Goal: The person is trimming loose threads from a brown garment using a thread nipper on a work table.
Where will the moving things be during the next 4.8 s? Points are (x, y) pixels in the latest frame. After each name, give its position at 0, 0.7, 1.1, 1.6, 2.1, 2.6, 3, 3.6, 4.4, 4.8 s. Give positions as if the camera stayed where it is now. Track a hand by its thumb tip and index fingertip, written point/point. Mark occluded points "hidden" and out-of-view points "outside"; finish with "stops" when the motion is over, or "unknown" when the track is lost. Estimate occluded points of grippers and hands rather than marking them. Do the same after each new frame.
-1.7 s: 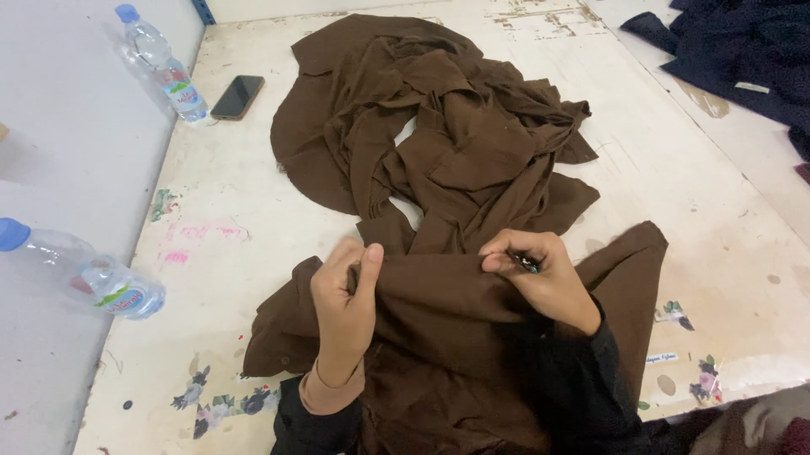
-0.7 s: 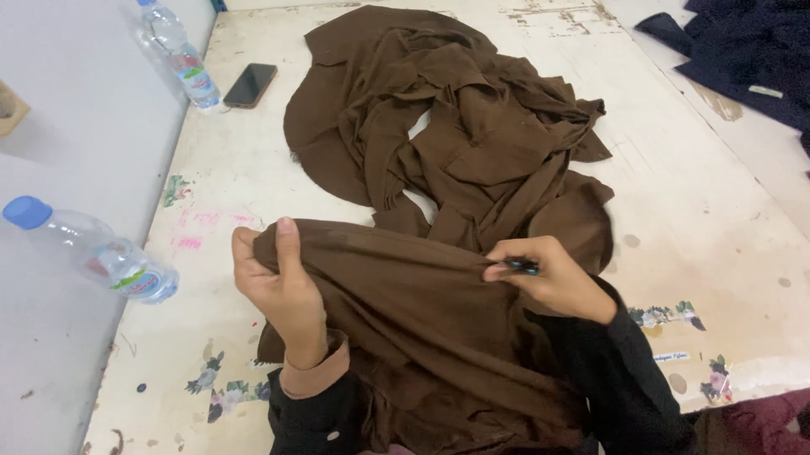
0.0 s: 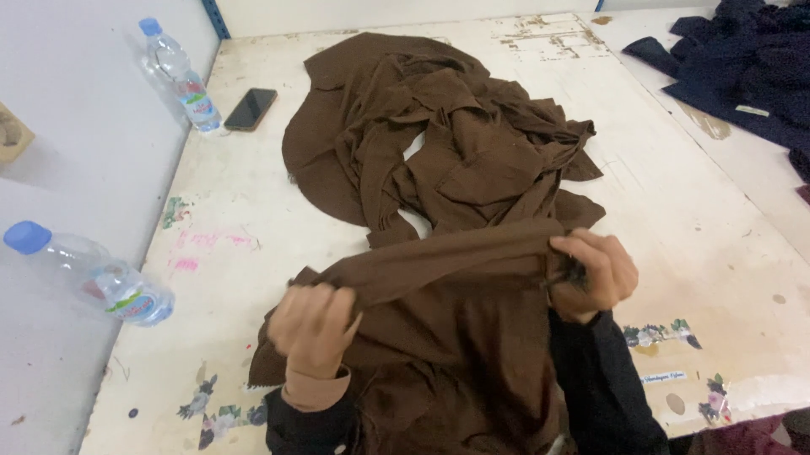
brown button shirt: (430, 335) (430, 346) (432, 350) (425, 348) (430, 352) (424, 354) (426, 352) (442, 359) (453, 359) (455, 361)
black thread nipper: (576, 269) (538, 282) (539, 274) (556, 275) (532, 283) (517, 283) (549, 282) (537, 295) (538, 303) (521, 327)
left hand: (356, 295)/(350, 296) (437, 275)/(429, 238) (414, 266)/(418, 302) (395, 258)/(377, 223) (425, 269)/(430, 286) (413, 276)/(395, 288) (424, 272)/(428, 304) (463, 299)/(450, 305) (475, 307)/(468, 300) (473, 303)/(478, 302)
right hand: (569, 239)/(557, 238) (485, 290)/(492, 287) (491, 280)/(492, 275) (511, 278)/(507, 279) (490, 286)/(498, 287) (507, 271)/(490, 269) (506, 278)/(500, 289) (494, 289)/(480, 285) (496, 293)/(488, 291) (491, 288)/(485, 293)

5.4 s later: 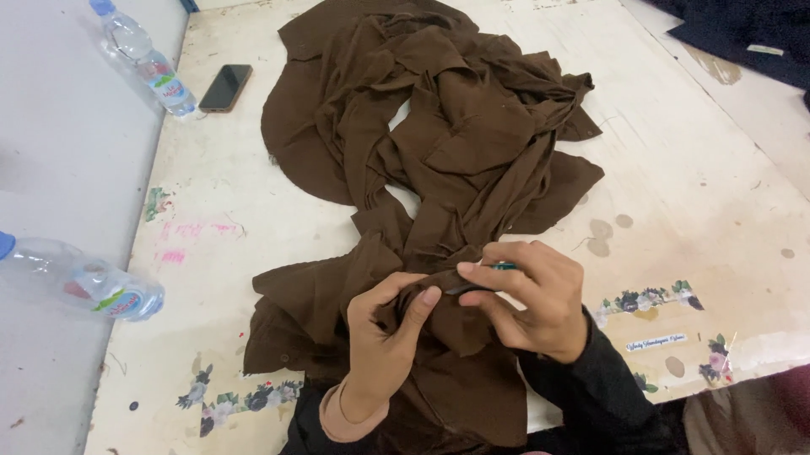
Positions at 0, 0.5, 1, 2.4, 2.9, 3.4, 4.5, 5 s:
brown button shirt: (428, 356) (428, 356) (409, 321) (398, 254) (354, 312) (399, 253) (391, 297) (385, 310)
black thread nipper: (483, 277) (512, 271) (554, 273) hidden hidden hidden (630, 242) (534, 359)
left hand: (434, 289)/(441, 288) (440, 291)/(443, 292) (495, 284)/(481, 250) (110, 267)/(111, 272) (146, 301)/(152, 316) (187, 213)/(150, 197) (304, 316)/(310, 346) (336, 319)/(349, 352)
right hand: (462, 290)/(466, 270) (481, 299)/(485, 256) (501, 259)/(481, 243) unknown

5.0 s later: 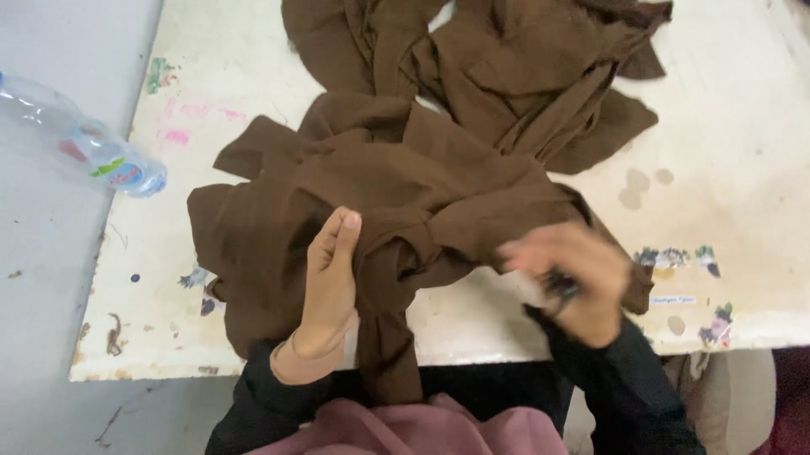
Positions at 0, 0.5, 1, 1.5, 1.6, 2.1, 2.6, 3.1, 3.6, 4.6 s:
brown button shirt: (405, 215) (400, 217) (398, 215) (401, 241) (398, 239) (389, 246) (385, 248) (387, 249) (392, 252) (400, 253)
black thread nipper: (559, 288) (479, 273) (530, 263) (538, 314) (551, 267) (478, 211) (490, 220) (485, 236) (491, 259) (710, 307)
left hand: (350, 216)/(360, 253) (361, 225)/(374, 258) (357, 228)/(372, 256) (397, 368)/(413, 349) (397, 401)/(422, 361) (312, 203)/(279, 189) (271, 234)/(279, 209) (289, 261)/(301, 237) (326, 269)/(278, 281) (338, 339)/(282, 315)
right hand: (520, 243)/(510, 252) (436, 255)/(436, 247) (497, 275)/(504, 301) (507, 320)/(494, 325) (509, 253)/(500, 273) (456, 213)/(462, 179) (464, 226)/(460, 201) (457, 248)/(457, 252) (465, 276)/(470, 266) (698, 282)/(684, 287)

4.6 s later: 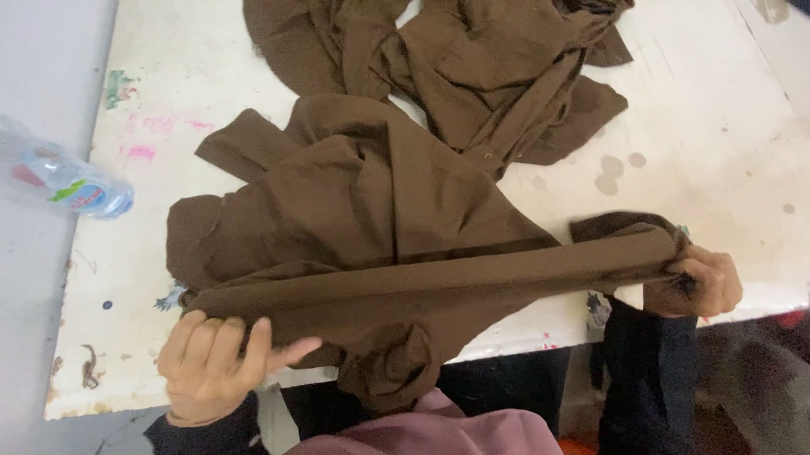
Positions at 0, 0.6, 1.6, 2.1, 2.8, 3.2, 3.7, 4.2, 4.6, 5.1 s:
brown button shirt: (380, 253) (388, 250) (445, 239) (426, 225) (393, 241) (395, 236) (406, 231) (404, 250) (397, 260) (449, 185)
black thread nipper: (685, 282) (772, 300) (538, 281) (430, 273) (480, 213) (429, 251) (497, 254) (504, 377) (458, 182) (476, 202)
left hand: (322, 345)/(261, 327) (146, 261)/(127, 268) (296, 365)/(297, 324) (330, 209)/(330, 199) (240, 229)/(257, 224) (292, 236)/(310, 243) (433, 290)/(430, 282) (193, 261)/(128, 261) (241, 248)/(177, 255) (150, 55)/(169, 83)
right hand: (672, 259)/(659, 264) (730, 310)/(760, 274) (725, 288)/(746, 266) (452, 269)/(430, 262) (450, 207)/(454, 162) (400, 245)/(399, 237) (456, 256)/(450, 265) (491, 399)/(467, 415) (455, 180)/(456, 175) (758, 55)/(761, 75)

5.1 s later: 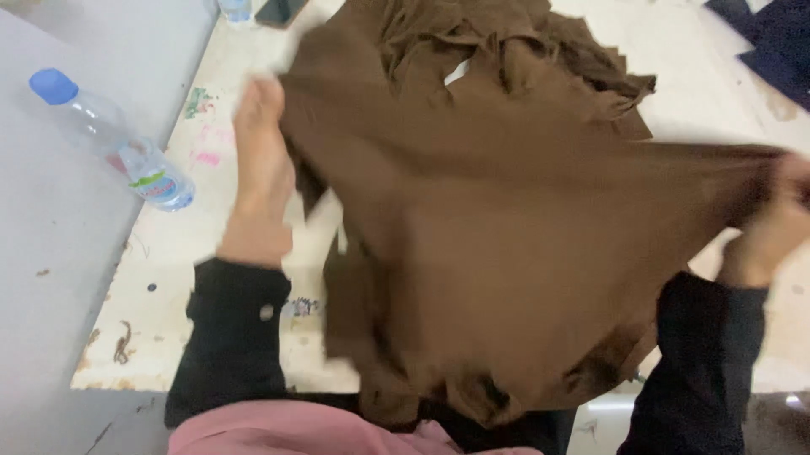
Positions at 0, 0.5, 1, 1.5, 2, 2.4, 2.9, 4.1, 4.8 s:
brown button shirt: (481, 227) (484, 263) (454, 271) (444, 275) (445, 262) (434, 269) (419, 264) (443, 287) (520, 244)
black thread nipper: (505, 246) (523, 269) (546, 297) (470, 279) (445, 362) (452, 253) (407, 325) (617, 218) (796, 285)
left hand: (273, 86)/(280, 109) (300, 258)/(287, 250) (373, 320)/(354, 308) (347, 308)/(349, 327) (388, 323)/(384, 346) (393, 348)/(366, 380) (367, 335)/(364, 362) (290, 317)/(281, 293) (321, 149)/(327, 112)

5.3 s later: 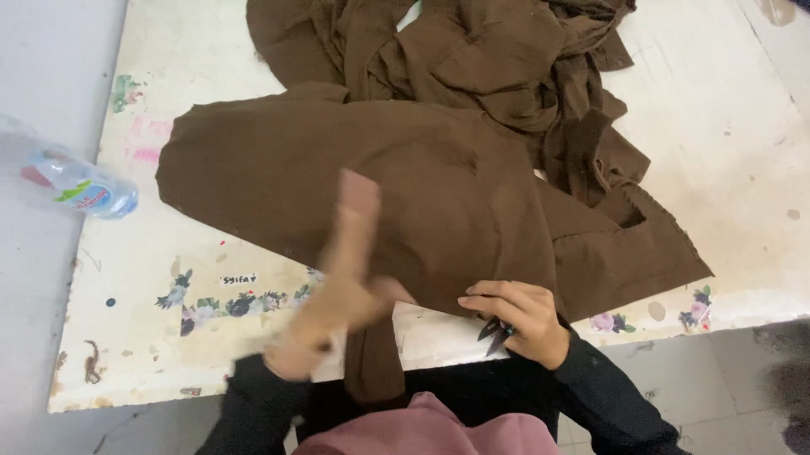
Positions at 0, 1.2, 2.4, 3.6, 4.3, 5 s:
brown button shirt: (424, 209) (363, 236) (436, 256) (448, 247) (471, 274) (464, 272)
black thread nipper: (496, 332) (472, 217) (675, 321) (493, 317) (532, 341) (501, 327)
left hand: (370, 233)/(336, 192) (248, 211)/(239, 198) (182, 221)/(174, 218) (452, 266)/(447, 268) (481, 256)/(477, 236) (477, 248)/(466, 221)
right hand: (478, 309)/(462, 300) (446, 225)/(456, 228) (632, 314)/(634, 293) (469, 299)/(466, 288) (493, 305)/(502, 289) (481, 284)/(470, 280)

